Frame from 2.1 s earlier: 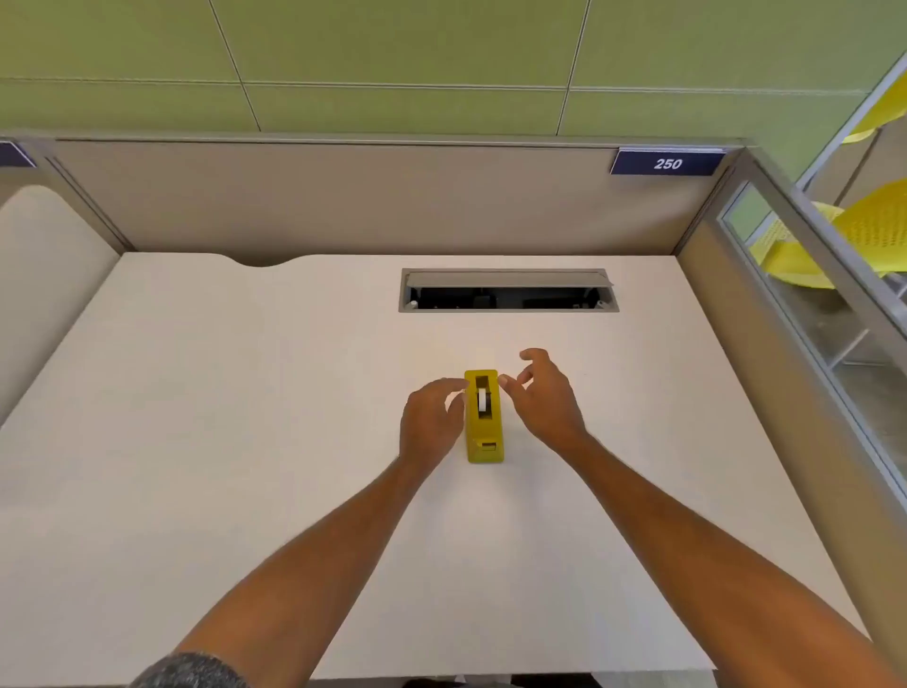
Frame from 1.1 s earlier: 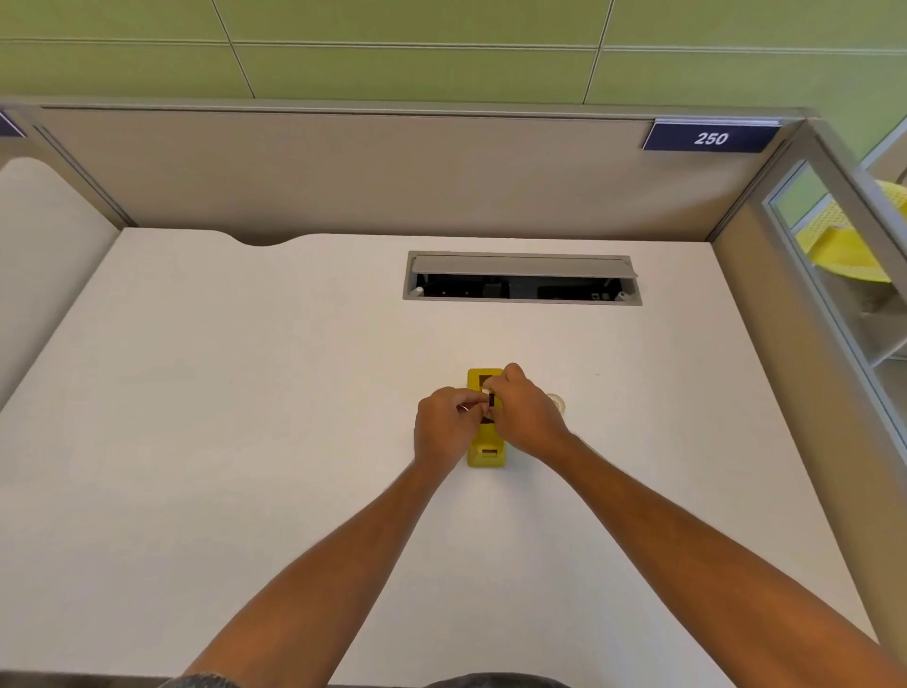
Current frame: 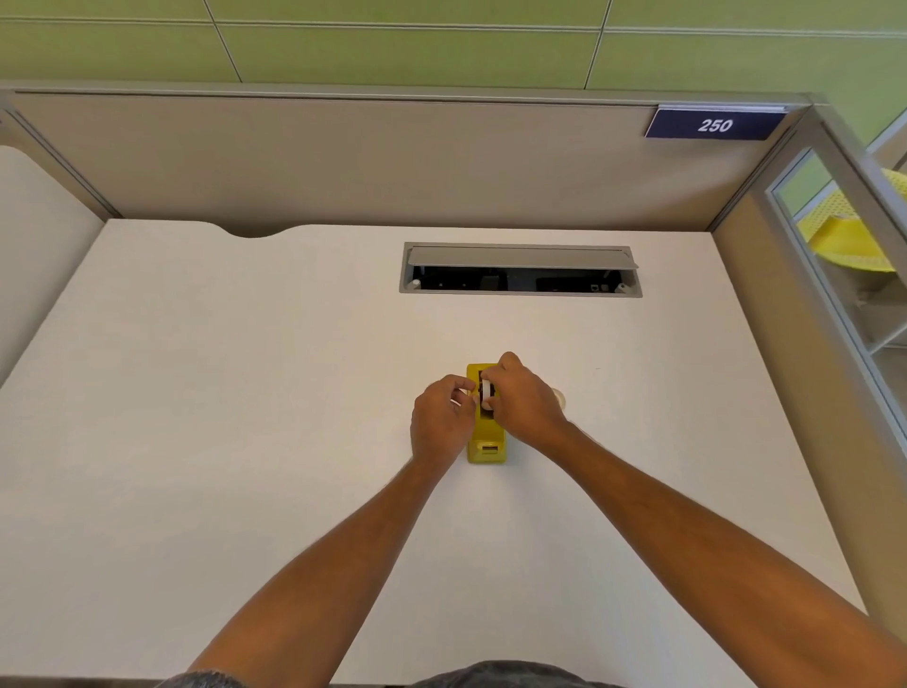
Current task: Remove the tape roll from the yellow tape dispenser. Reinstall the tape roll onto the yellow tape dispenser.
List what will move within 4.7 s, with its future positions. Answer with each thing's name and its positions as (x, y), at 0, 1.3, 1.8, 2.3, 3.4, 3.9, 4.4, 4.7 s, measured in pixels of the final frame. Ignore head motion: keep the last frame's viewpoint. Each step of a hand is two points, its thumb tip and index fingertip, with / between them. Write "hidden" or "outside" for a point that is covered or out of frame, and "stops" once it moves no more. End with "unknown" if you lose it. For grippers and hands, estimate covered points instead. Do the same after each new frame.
white tape roll: (486, 390) (487, 391) (487, 382) (487, 398) (551, 401) (594, 411) hidden hidden
black tape spindle: (483, 390) (483, 391) (482, 382) (495, 397) (480, 420) (476, 412) stops
left hand: (469, 397)/(472, 389) (465, 398)/(476, 380) (466, 387)/(478, 380) (481, 399)/(489, 401) (470, 428)/(478, 411) (469, 421)/(473, 403) stops
right hand: (490, 403)/(492, 388) (487, 406)/(490, 388) (490, 395)/(488, 381) (496, 414)/(484, 381) (544, 416)/(549, 386) (592, 427)/(593, 402) (546, 419)/(550, 379) (544, 413)/(540, 394)

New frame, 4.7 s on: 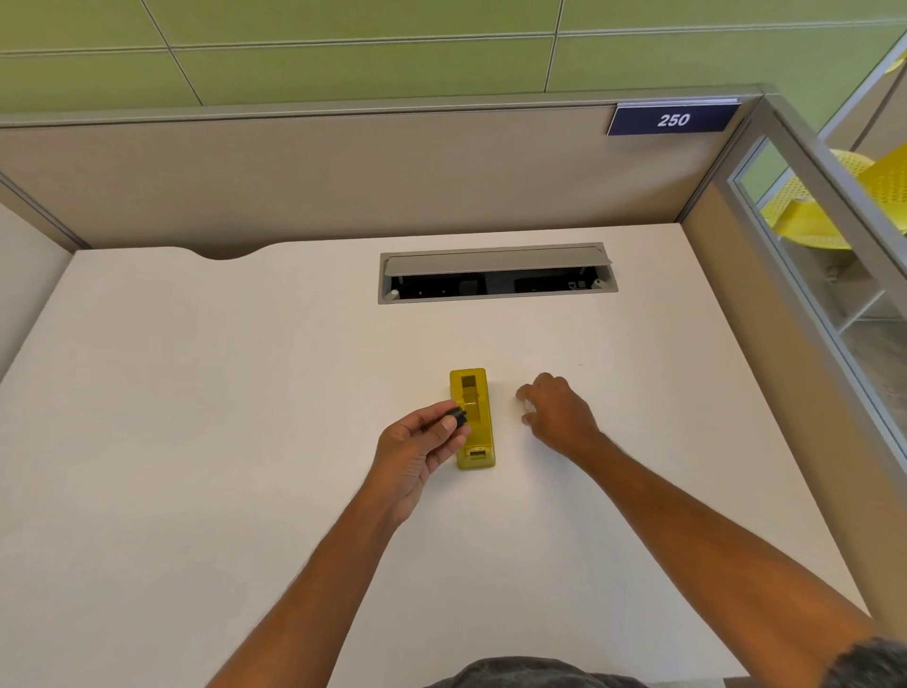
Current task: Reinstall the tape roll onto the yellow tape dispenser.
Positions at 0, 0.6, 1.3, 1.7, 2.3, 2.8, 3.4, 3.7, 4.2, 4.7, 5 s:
clear yellowish tape roll: (529, 403) (498, 412) (475, 422) (474, 424) (474, 423) (474, 397) stops
black tape spindle: (458, 417) (466, 417) (471, 417) (471, 417) (472, 420) (472, 395) (467, 396) (467, 400) (467, 402) (467, 403) hidden
left hand: (450, 426)/(453, 408) (460, 424)/(459, 405) (463, 422)/(465, 406) (464, 418)/(465, 403) (466, 424)/(483, 410) (453, 419)/(466, 418) (437, 435)/(447, 430) (434, 438)/(446, 430) (434, 438)/(444, 433) (451, 396)/(458, 391) (465, 391)/(469, 398)
right hand: (529, 414)/(523, 395) (499, 425)/(497, 391) (481, 438)/(475, 399) (477, 440)/(473, 399) (481, 441)/(474, 402) (483, 413)/(475, 383) (479, 410)/(469, 384) (474, 414)/(469, 384) (476, 417)/(470, 389) (479, 423)/(474, 382) (469, 407)/(485, 403)

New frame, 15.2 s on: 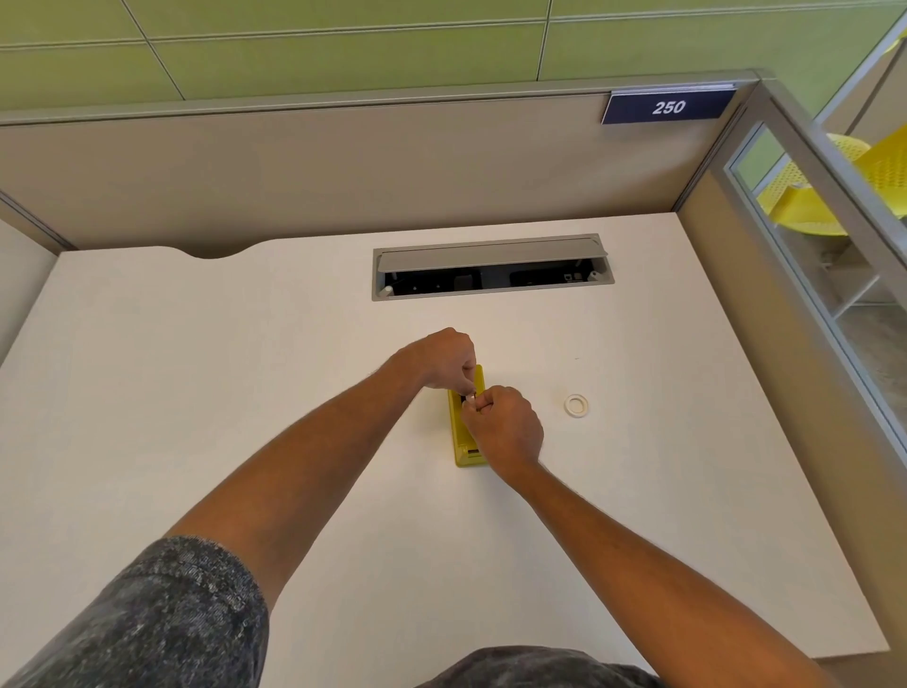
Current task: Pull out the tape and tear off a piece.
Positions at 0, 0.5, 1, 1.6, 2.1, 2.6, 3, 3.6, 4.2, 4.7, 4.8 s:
left hand: (469, 391)/(459, 388) (468, 392)/(460, 388) (465, 386)/(460, 385) (465, 390)/(461, 386) (471, 396)/(466, 392) (470, 394)/(464, 394) (469, 386)/(463, 387) (466, 385)/(463, 387) (474, 399)/(477, 394) (476, 396)/(468, 398) (475, 394)/(466, 399)

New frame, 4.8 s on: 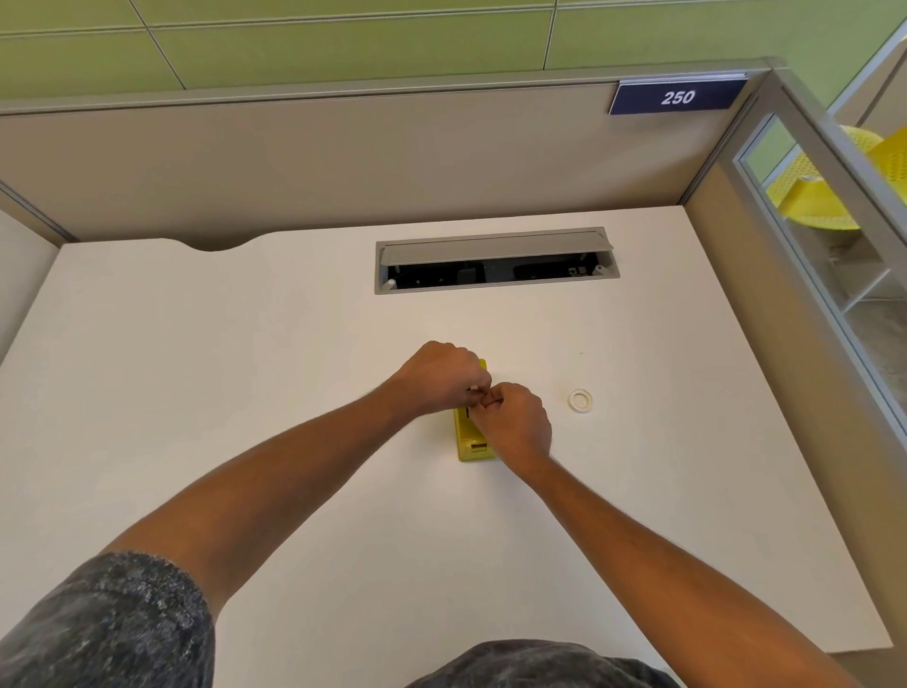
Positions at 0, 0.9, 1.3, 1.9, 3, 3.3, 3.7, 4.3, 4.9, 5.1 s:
left hand: (479, 389)/(469, 393) (474, 380)/(469, 383) (471, 368)/(468, 378) (476, 390)/(474, 387) (472, 380)/(475, 382) (471, 387)/(476, 392) (474, 403)/(483, 402) (475, 440)/(478, 439) (474, 449)/(472, 439) (472, 451)/(470, 440)
right hand: (476, 404)/(486, 417) (474, 397)/(483, 413) (474, 399)/(483, 412) (474, 392)/(485, 414) (489, 401)/(486, 411) (482, 402)/(483, 414) (489, 413)/(483, 416) (478, 409)/(481, 421) (476, 424)/(479, 434) (474, 427)/(477, 436)

